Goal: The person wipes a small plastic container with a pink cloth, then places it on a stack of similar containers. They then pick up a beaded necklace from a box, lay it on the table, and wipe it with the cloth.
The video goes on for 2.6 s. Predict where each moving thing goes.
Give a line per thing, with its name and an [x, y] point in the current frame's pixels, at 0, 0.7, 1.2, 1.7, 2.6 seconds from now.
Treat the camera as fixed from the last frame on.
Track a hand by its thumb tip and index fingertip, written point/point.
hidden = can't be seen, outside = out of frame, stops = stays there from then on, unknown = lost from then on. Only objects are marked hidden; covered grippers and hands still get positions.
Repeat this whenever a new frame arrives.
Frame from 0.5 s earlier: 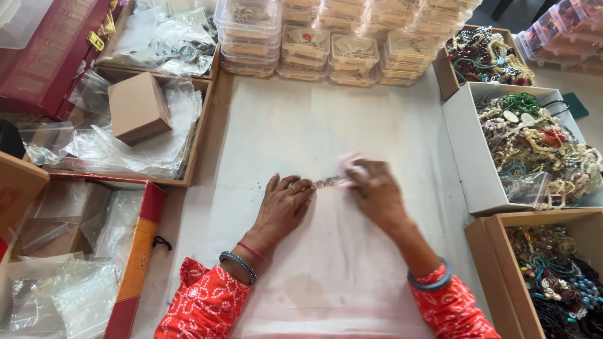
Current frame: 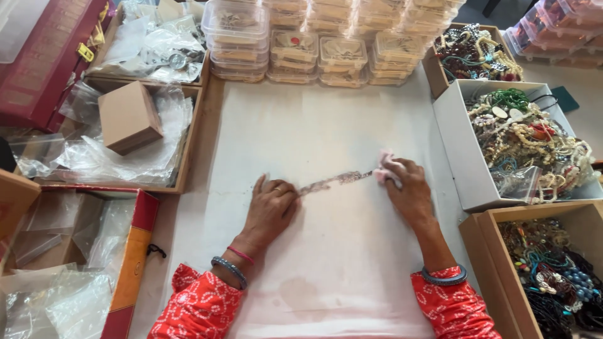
pink cloth: [386, 168] [394, 168] [395, 169] [394, 170] [396, 183]
thin beaded necklace: [332, 181] [335, 183] [341, 184] [338, 173] [315, 183]
left hand: [297, 201]/[296, 198] [345, 178]/[344, 172] [361, 150]/[358, 144] [310, 178]/[315, 167] [288, 209]/[289, 198]
right hand: [384, 182]/[383, 166] [394, 175]/[392, 162] [394, 176]/[392, 163] [392, 176]/[391, 163] [319, 194]/[317, 188]

